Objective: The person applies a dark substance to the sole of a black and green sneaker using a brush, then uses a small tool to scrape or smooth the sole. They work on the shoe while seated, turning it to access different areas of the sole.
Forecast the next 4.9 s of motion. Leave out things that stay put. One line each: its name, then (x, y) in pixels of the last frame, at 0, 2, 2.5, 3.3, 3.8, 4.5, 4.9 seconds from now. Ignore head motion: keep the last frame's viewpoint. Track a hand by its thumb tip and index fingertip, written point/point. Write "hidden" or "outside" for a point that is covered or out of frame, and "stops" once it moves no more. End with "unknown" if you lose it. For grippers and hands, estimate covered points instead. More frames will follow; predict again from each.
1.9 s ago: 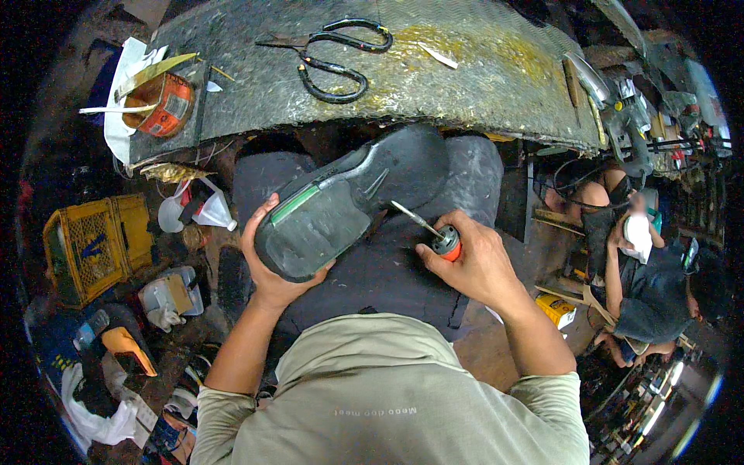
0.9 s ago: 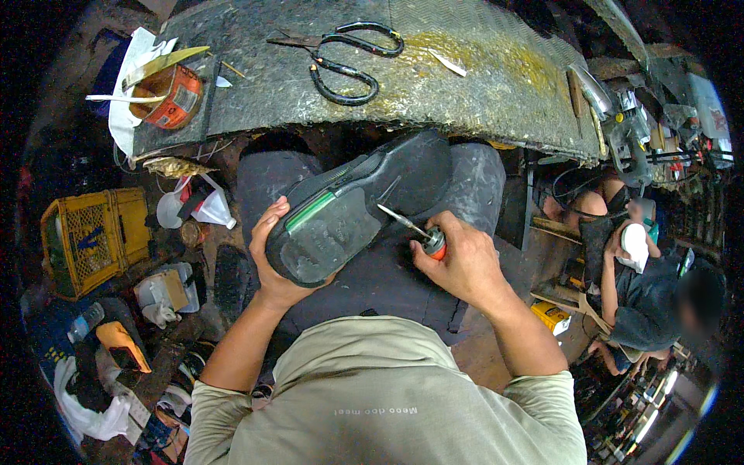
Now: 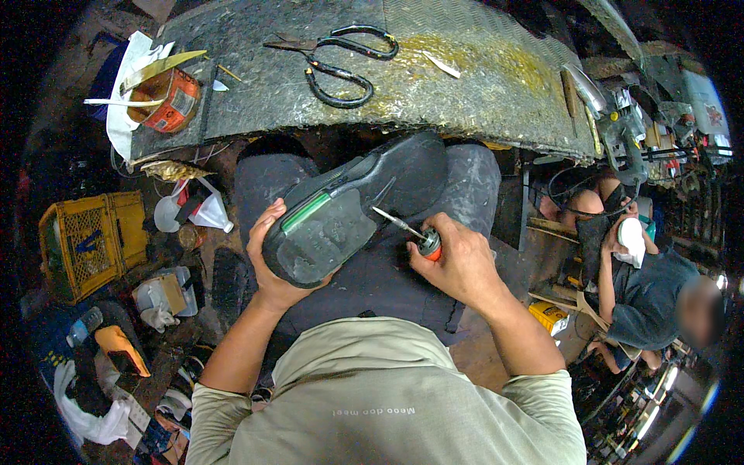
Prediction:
black and green sneaker: (353, 207) (353, 207) (354, 207) (353, 206) (352, 206) (351, 197) (345, 187)
left hand: (336, 260)/(273, 218) (336, 260)/(274, 218) (337, 262)/(273, 218) (335, 260)/(274, 217) (337, 263)/(270, 216) (330, 258)/(260, 201) (314, 246)/(245, 193)

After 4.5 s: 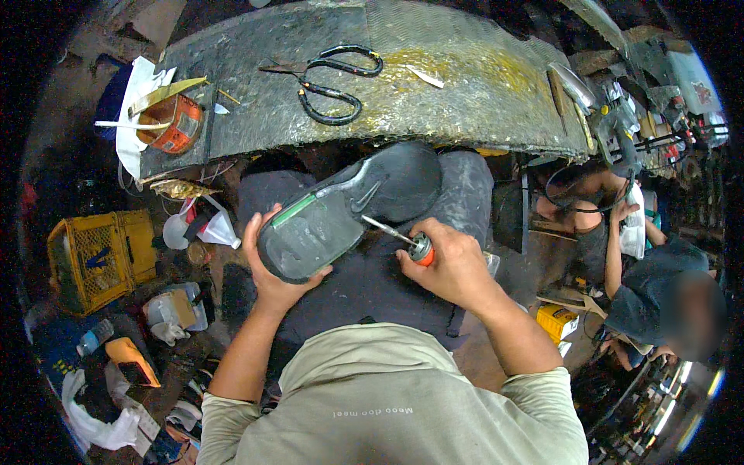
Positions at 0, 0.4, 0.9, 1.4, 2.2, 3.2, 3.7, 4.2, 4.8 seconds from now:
black and green sneaker: (350, 209) (344, 200) (344, 197) (343, 198) (339, 198) (339, 198) (339, 198) (335, 199) (333, 199)
orange glue bottle with long nozzle: (421, 249) (438, 244) (435, 247) (435, 254) (443, 285) (446, 274) (445, 236) (426, 186) (423, 184)
left hand: (332, 267)/(262, 215) (316, 257)/(249, 208) (315, 255)/(249, 207) (313, 267)/(239, 198) (352, 288)/(313, 272) (219, 224)/(221, 240) (303, 281)/(241, 193) (319, 251)/(253, 190) (320, 251)/(255, 190)
right hand: (404, 254)/(417, 232) (415, 249)/(431, 230) (412, 252)/(428, 230) (411, 260)/(429, 238) (420, 294)/(432, 264) (422, 285)/(435, 258) (424, 245)/(440, 218) (405, 221)/(428, 171) (399, 216)/(427, 170)

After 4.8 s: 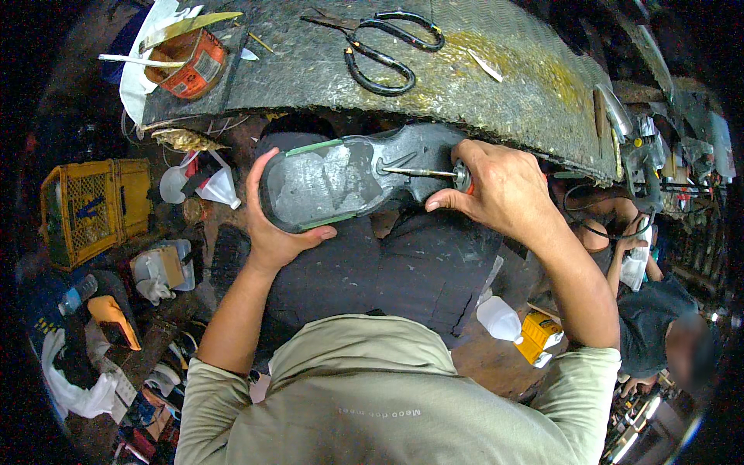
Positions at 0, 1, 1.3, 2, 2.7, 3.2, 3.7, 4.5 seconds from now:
black and green sneaker: (363, 176) (363, 175) (364, 174) (364, 175) (374, 197) (373, 199) (373, 199) hidden
orange glue bottle with long nozzle: (462, 178) (461, 177) (461, 178) (463, 179) (450, 252) (448, 240) stops
left hand: (335, 229)/(272, 151) (339, 231)/(273, 150) (339, 231)/(273, 150) (338, 231)/(274, 151) (361, 261)/(286, 195) stops
right hand: (432, 207)/(467, 163) (432, 205)/(465, 161) (432, 206)/(464, 160) (430, 204)/(468, 163) (415, 263)/(448, 246) (412, 253)/(448, 233) stops

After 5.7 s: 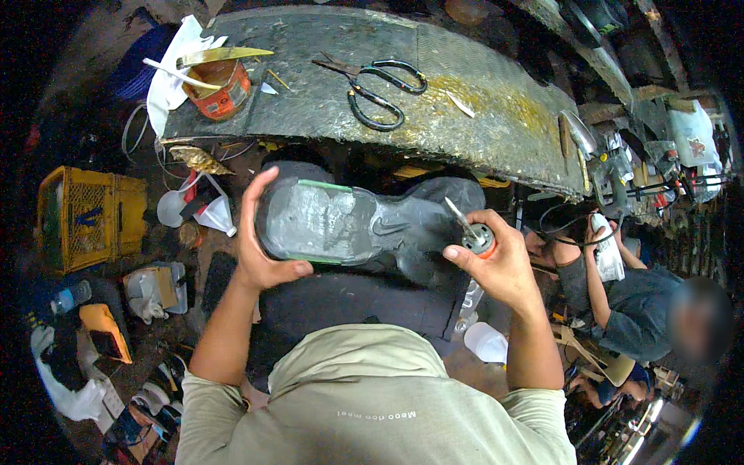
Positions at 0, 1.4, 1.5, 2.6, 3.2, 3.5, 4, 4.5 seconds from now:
black and green sneaker: (358, 228) (372, 257) (372, 267) stops
orange glue bottle with long nozzle: (479, 239) (466, 304) (464, 307) (438, 302) stops
left hand: (313, 266)/(269, 170) (439, 154)/(442, 177) (453, 170)/(447, 196) (423, 170)/(428, 192) (426, 173)/(430, 190) stops
right hand: (444, 255)/(462, 228) (439, 312)/(455, 297) (436, 316)/(452, 300) (409, 310)/(443, 292) stops

